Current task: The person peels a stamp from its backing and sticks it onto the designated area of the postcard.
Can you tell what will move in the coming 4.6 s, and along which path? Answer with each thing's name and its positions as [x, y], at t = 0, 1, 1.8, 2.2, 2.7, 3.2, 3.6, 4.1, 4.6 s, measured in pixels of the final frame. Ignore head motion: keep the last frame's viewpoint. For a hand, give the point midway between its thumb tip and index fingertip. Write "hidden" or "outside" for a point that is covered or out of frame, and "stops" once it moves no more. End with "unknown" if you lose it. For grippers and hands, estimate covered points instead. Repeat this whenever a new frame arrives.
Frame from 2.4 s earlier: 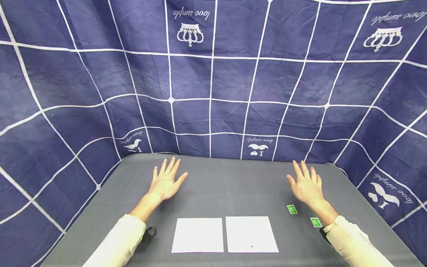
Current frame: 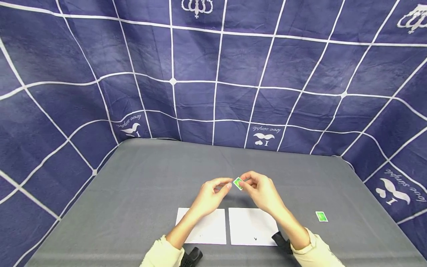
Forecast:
green postage stamp: [239, 183] [228, 179] [231, 178] [230, 177] [229, 177] [223, 175] stops
left hand: [230, 185] [221, 183] stops
right hand: [237, 185] [226, 177] [224, 179] [224, 179] [223, 178] [219, 181] [221, 180] stops

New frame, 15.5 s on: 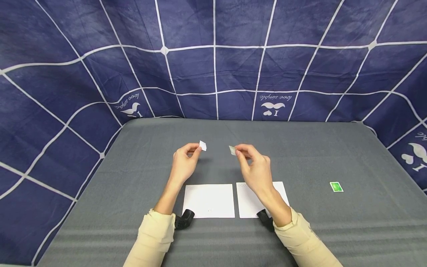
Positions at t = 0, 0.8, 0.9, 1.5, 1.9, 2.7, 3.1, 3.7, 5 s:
green postage stamp: [232, 150] [231, 152] [231, 152] [231, 152] [230, 152] [228, 152] [227, 154] [228, 157] [228, 159]
white stamp backing paper: [203, 145] [167, 148] [164, 150] [158, 157] stops
left hand: [198, 148] [161, 151] [158, 152] [149, 158] [156, 147] [222, 156] [225, 156] [225, 157] [223, 160]
right hand: [234, 150] [233, 152] [233, 152] [233, 152] [232, 153] [229, 155] [225, 158] [226, 156] [228, 155]

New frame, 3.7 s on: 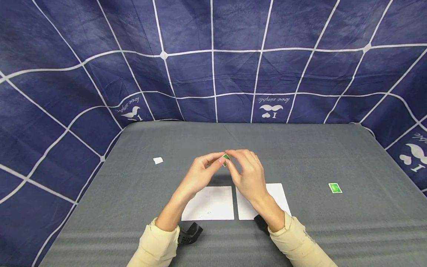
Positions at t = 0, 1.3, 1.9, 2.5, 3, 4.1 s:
left hand: [223, 158] [221, 161] [222, 160] [219, 167] [205, 199] unknown
right hand: [224, 157] [226, 157] [226, 158] [231, 156] [232, 157] [230, 165]

